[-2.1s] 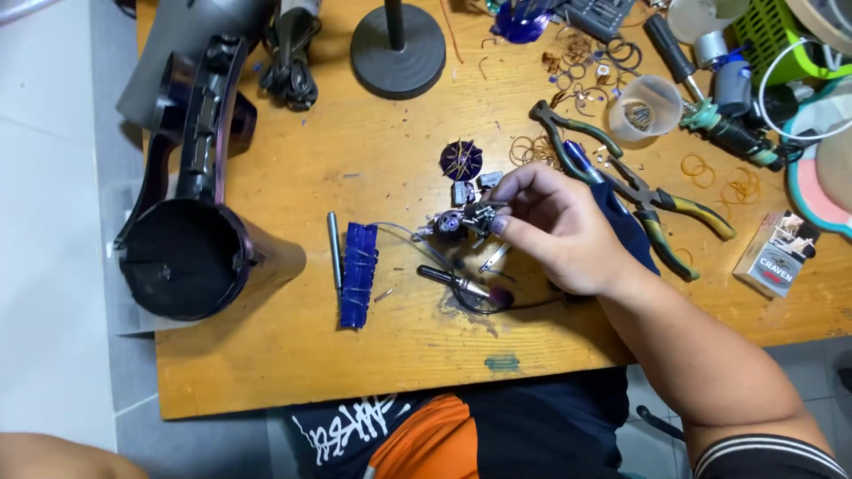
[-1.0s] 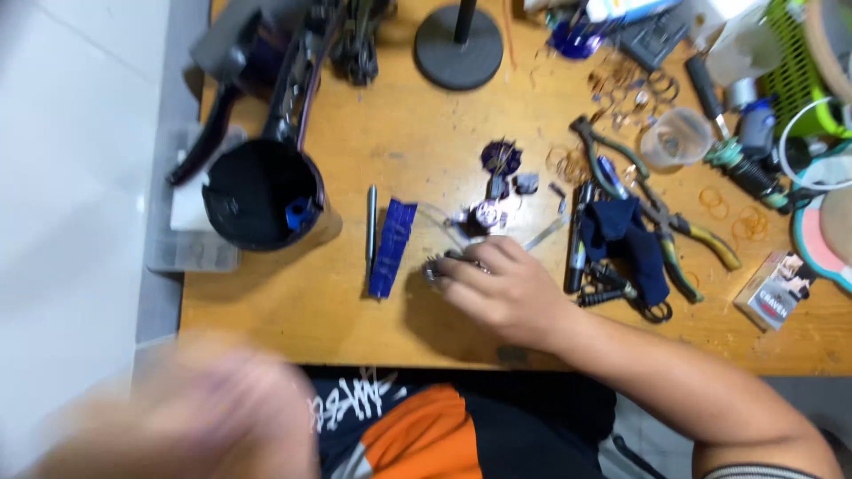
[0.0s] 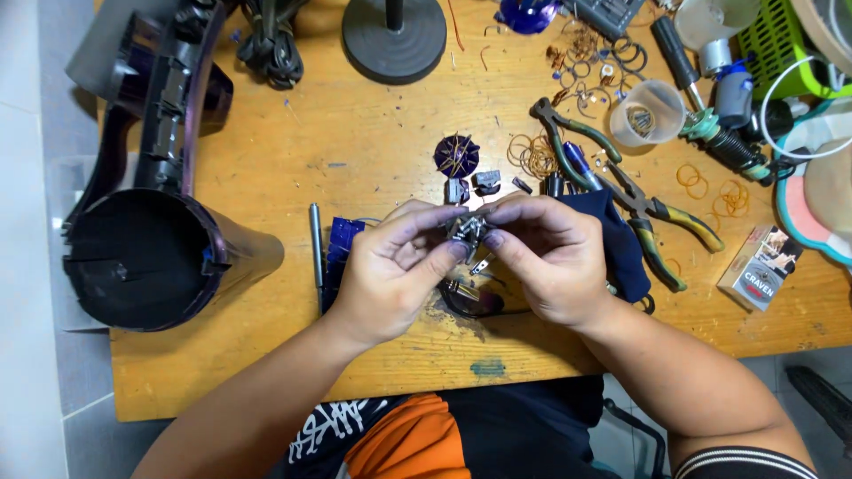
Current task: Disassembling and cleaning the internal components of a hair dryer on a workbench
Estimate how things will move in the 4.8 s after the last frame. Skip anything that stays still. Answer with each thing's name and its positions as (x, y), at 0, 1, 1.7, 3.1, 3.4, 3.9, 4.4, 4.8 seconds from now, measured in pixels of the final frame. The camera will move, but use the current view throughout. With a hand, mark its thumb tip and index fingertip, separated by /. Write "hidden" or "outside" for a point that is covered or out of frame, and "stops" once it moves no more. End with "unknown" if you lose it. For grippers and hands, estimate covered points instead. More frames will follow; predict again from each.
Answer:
left hand: (461, 244)/(464, 209) (456, 245)/(468, 210) (458, 254)/(462, 203) (455, 242)/(460, 210) (454, 239)/(455, 203) (452, 238)/(457, 219) (440, 232)/(459, 222) (443, 239)/(453, 214)
right hand: (490, 237)/(497, 221) (480, 248)/(496, 220) (486, 247)/(491, 216) (494, 228)/(471, 212) (493, 230)/(464, 215) (502, 234)/(488, 203) (482, 253)/(494, 217) (490, 251)/(487, 206)

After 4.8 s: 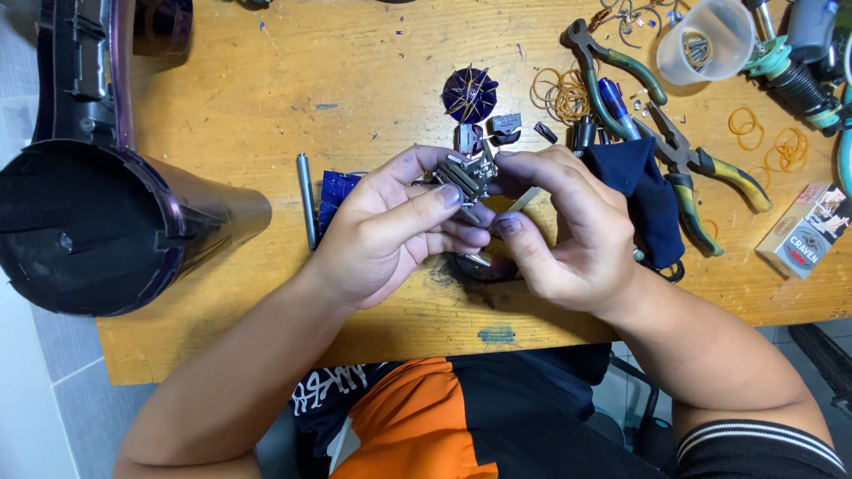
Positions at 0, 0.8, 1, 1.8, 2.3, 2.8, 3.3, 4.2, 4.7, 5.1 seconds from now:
magnetic cluster of metal screws: (469, 176) (475, 176) (481, 175) (504, 186) (496, 202) (483, 194) (488, 200) (485, 189) (480, 186) (478, 188)
left hand: (451, 198)/(464, 167) (449, 194)/(460, 161) (458, 200)/(463, 170) (459, 210)/(485, 181) (481, 221)/(486, 181) (468, 207)/(472, 177) (474, 211)/(476, 184) (473, 207)/(471, 181) (469, 201)/(473, 183) (466, 200)/(473, 181)
right hand: (509, 213)/(507, 159) (487, 216)/(496, 184) (505, 215)/(517, 146) (501, 208)/(525, 155) (509, 212)/(531, 184) (493, 216)/(508, 193) (500, 213)/(512, 205) (495, 210)/(510, 191) (494, 194)/(494, 188) (503, 184)/(499, 185)

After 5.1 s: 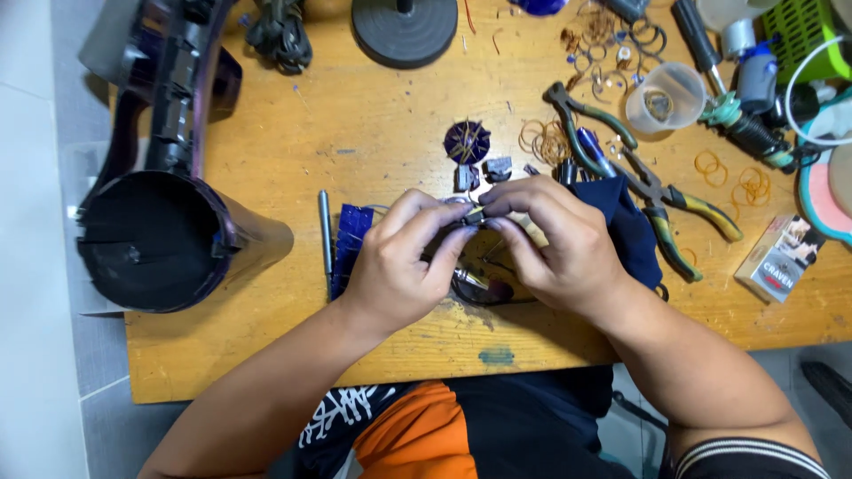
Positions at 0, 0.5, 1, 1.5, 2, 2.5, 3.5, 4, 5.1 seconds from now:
magnetic cluster of metal screws: (474, 216) (435, 184) (456, 198) (480, 221) (485, 214) (495, 223) (479, 214) (477, 211) (473, 207)
left hand: (464, 226)/(470, 210) (422, 196)/(428, 178) (429, 200)/(445, 192) (449, 216)/(465, 213) (449, 227)/(469, 205) (466, 238)/(475, 224) (453, 231)/(468, 199) (458, 229)/(467, 199) (451, 221)/(463, 199)
right hand: (494, 212)/(491, 212) (507, 219)/(506, 211) (508, 212)/(506, 194) (506, 216)/(487, 190) (511, 207)/(493, 180) (515, 204)/(497, 196) (516, 209)/(490, 191) (512, 217)/(487, 189) (506, 224)/(493, 192)

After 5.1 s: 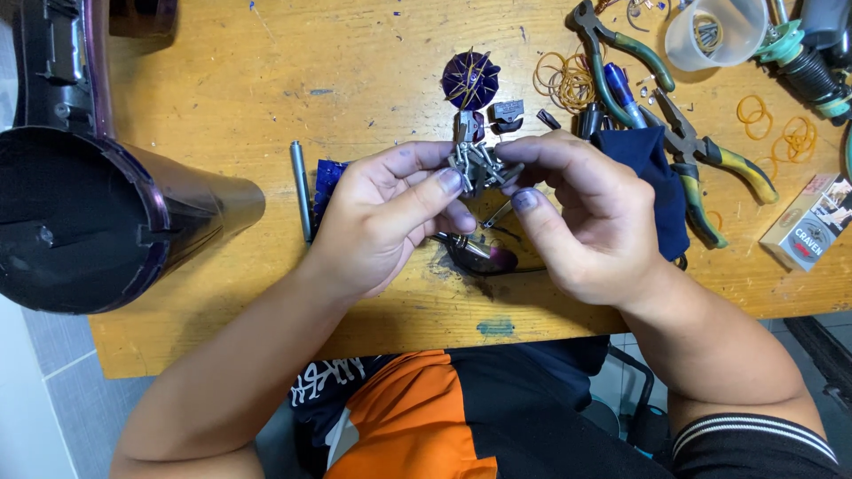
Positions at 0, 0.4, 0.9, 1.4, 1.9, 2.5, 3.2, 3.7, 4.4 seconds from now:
magnetic cluster of metal screws: (479, 166) (476, 184) (473, 198) (478, 185) (406, 117) (392, 128) (381, 139) stops
left hand: (453, 184)/(467, 156) (450, 188)/(483, 170) (454, 203)/(473, 206) (444, 174)/(481, 183) (413, 141)/(406, 112) (390, 146)/(372, 106) (473, 273)/(487, 266) (531, 305)/(528, 293) (490, 181)/(494, 192)
right hand: (520, 192)/(506, 150) (504, 207)/(498, 150) (501, 204)/(489, 168) (495, 201)/(512, 156) (534, 154)/(536, 132) (509, 158)/(529, 147) (442, 383)/(471, 386) outside outside

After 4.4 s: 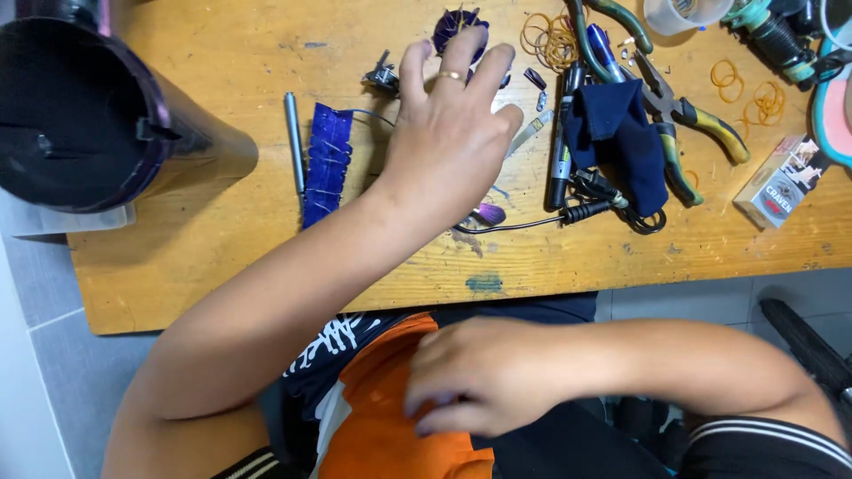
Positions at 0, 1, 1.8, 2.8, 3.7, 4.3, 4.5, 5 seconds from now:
magnetic cluster of metal screws: (382, 77) (389, 71) (478, 118) (483, 125) (486, 117) (489, 123) (488, 126) (484, 135)
left hand: (486, 127)/(489, 139) (397, 86)/(396, 48) (471, 134)/(482, 80) (473, 137)/(474, 88) (461, 141)/(476, 131) (457, 132)/(474, 126) (463, 131)/(478, 124) (448, 136)/(467, 125)
right hand: (418, 432)/(413, 418) (522, 71)/(525, 37) (490, 119)/(490, 106) (515, 108)/(507, 111) (542, 109)/(535, 105) (534, 117)/(527, 110) (518, 128)/(511, 111) (546, 123)/(540, 103)

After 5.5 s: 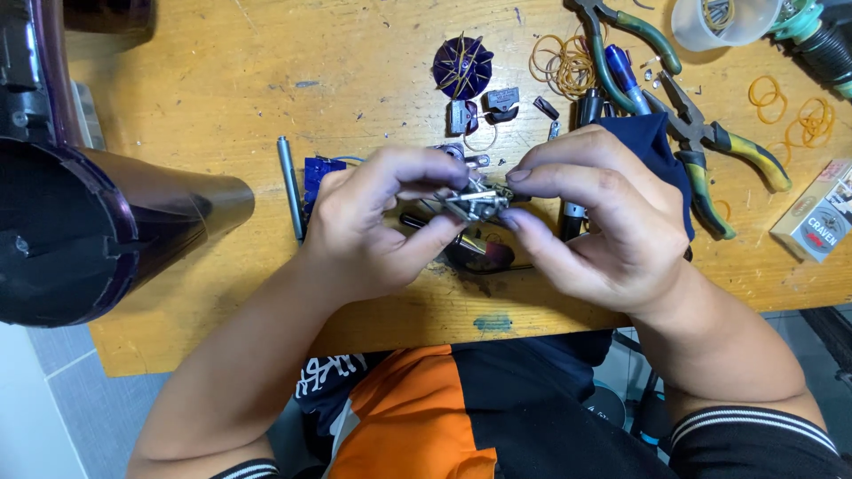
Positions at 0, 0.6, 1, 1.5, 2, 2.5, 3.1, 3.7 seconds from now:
magnetic cluster of metal screws: (479, 201) (480, 187) (483, 182) (474, 166) (467, 173) (478, 180) (476, 178) (470, 174)
left hand: (464, 215)/(456, 171) (474, 218)/(475, 156) (469, 229)/(476, 149) (473, 211)/(468, 147) (475, 201)/(451, 148) (482, 206)/(467, 164) (472, 197)/(470, 153) (465, 192)/(464, 150)
right hand: (510, 211)/(523, 180) (505, 208)/(514, 153) (505, 202)/(507, 146) (504, 186)/(506, 164) (502, 195)/(490, 159) (498, 182)/(496, 168) (508, 173)/(504, 167) (535, 163)/(539, 158)

